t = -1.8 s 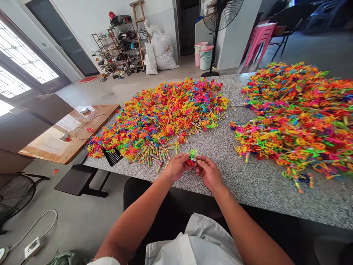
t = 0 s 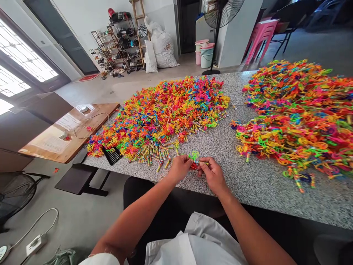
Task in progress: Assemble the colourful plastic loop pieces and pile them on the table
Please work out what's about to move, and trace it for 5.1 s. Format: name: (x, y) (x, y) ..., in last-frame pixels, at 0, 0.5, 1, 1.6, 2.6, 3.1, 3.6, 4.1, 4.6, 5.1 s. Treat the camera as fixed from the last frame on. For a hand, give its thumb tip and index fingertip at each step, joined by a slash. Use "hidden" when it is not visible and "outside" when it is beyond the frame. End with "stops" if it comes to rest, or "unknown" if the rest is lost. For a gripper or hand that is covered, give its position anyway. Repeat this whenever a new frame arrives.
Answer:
red and pink plastic loop piece: hidden hidden (182, 135) (187, 143) (193, 154) (229, 136) hidden hidden hidden hidden
yellow and pink plastic loop piece: hidden hidden hidden hidden hidden hidden hidden hidden (178, 141) (186, 150)
left hand: (196, 160)/(192, 165) (180, 141)/(178, 140) (182, 138)/(178, 135) (188, 144)/(186, 147) (192, 153)/(190, 158) (183, 143)/(183, 142) (173, 130)/(173, 129) (173, 136)/(174, 133) (180, 141)/(178, 143) (187, 149)/(186, 151)
right hand: (200, 163)/(200, 161) (248, 138)/(244, 139) (185, 139)/(186, 139) (197, 148)/(198, 147) (201, 156)/(202, 155) (234, 145)/(235, 145) (183, 140)/(184, 139) (191, 155)/(191, 156) (194, 152)/(194, 153) (193, 154)/(193, 154)

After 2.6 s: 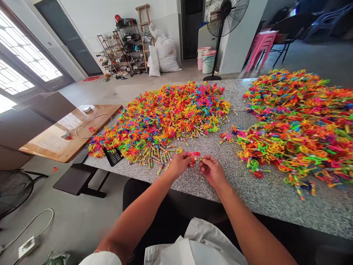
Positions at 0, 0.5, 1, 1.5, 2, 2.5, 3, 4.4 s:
red and pink plastic loop piece: (195, 158) (230, 141) hidden hidden hidden hidden hidden hidden
yellow and pink plastic loop piece: hidden hidden hidden hidden (180, 145) (188, 154) (191, 160) hidden
left hand: (193, 156)/(192, 161) (184, 146)/(185, 145) (174, 134)/(175, 133) (175, 139)/(176, 136) (182, 144)/(180, 146) (189, 153)/(188, 155) (194, 158)/(190, 162) (178, 151)/(177, 149)
right hand: (202, 160)/(203, 159) (236, 150)/(236, 151) (185, 144)/(185, 142) (192, 158)/(192, 159) (196, 156)/(195, 157) (195, 158)/(195, 158) (198, 161)/(197, 161) (183, 142)/(181, 143)

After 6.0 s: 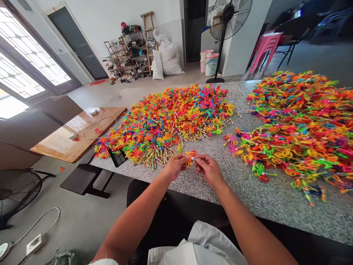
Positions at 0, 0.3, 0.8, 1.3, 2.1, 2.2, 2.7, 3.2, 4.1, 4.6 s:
orange-red plastic loop piece: hidden hidden hidden hidden (176, 134) (175, 134) (190, 150) (192, 154) (196, 153) (196, 154)
small striped stick: hidden hidden hidden hidden (194, 149) (197, 151) (199, 150) (203, 147) (199, 158) (199, 160)
left hand: (192, 157)/(188, 160) (194, 159)/(190, 161) (196, 160)/(192, 164) (174, 147)/(175, 147) (177, 139)/(177, 139) (178, 138)/(177, 138) (198, 153)/(194, 154) (192, 153)/(189, 154) (194, 153)/(193, 155) (194, 153)/(194, 157)
right hand: (197, 159)/(197, 159) (200, 160)/(199, 159) (199, 162)/(199, 163) (241, 141)/(238, 141) (194, 151)/(196, 153) (196, 153)/(198, 155) (199, 152)/(199, 152) (202, 152)/(202, 151) (199, 161)/(198, 160) (200, 162)/(197, 158)

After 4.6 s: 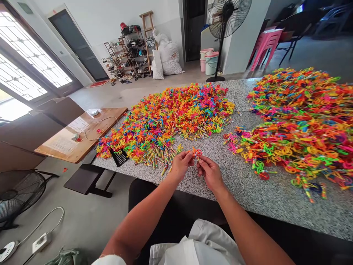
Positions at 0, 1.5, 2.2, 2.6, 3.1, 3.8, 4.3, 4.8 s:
yellow and red plastic loop piece: hidden hidden hidden (194, 148) (196, 153) (199, 159) (200, 163) (201, 165)
left hand: (194, 152)/(194, 156) (198, 157)/(198, 166) (182, 143)/(185, 141) (191, 147)/(188, 146) (197, 151)/(192, 151) (203, 160)/(201, 153) (203, 164)/(202, 160) (202, 164)/(201, 165)
right hand: (200, 161)/(197, 157) (201, 165)/(198, 161) (202, 140)/(201, 137) (202, 148)/(202, 148) (207, 158)/(210, 159) (208, 161)/(207, 158) (209, 163)/(208, 161) (209, 165)/(207, 164)

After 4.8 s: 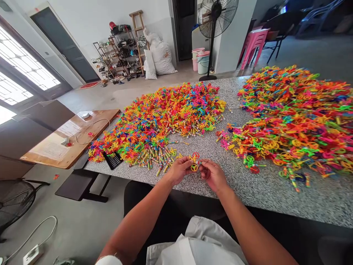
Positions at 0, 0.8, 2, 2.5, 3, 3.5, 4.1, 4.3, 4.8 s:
yellow and red plastic loop piece: (195, 163) (208, 152) hidden hidden hidden hidden hidden hidden hidden
small striped stick: hidden hidden (190, 159) (192, 157) (194, 155) (196, 153) stops
left hand: (195, 162)/(195, 163) (188, 160)/(188, 157) (175, 153)/(176, 150) (170, 158)/(167, 160) (168, 160)/(166, 162) (170, 163)/(165, 162) (159, 164)/(157, 164) (163, 169)/(159, 167) (162, 170)/(161, 163)
right hand: (202, 163)/(200, 162) (215, 152)/(215, 153) (196, 161)/(197, 162) (181, 163)/(183, 158) (182, 159)/(181, 155) (186, 156)/(185, 152) (184, 161)/(182, 160) (184, 162)/(183, 163) (180, 165)/(180, 161)

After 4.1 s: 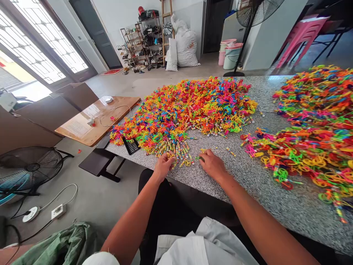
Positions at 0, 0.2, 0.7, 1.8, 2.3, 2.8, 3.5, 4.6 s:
small yellow plastic loop piece: (171, 158) (174, 160) (175, 159) (196, 162) (201, 164) (201, 164) (201, 165) (203, 170)
left hand: (177, 157)/(174, 157) (181, 163)/(176, 160) (179, 164)/(177, 157) (196, 164)/(194, 162) (201, 167)/(198, 165) (200, 166)/(199, 164) (201, 166)/(200, 164) (199, 172)/(200, 170)
right hand: (202, 159)/(199, 157) (201, 160)/(200, 160) (200, 163)/(199, 159) (204, 162)/(205, 160) (206, 161)/(207, 160) (206, 162)/(207, 162) (206, 164)/(207, 165) (209, 170)/(205, 168)

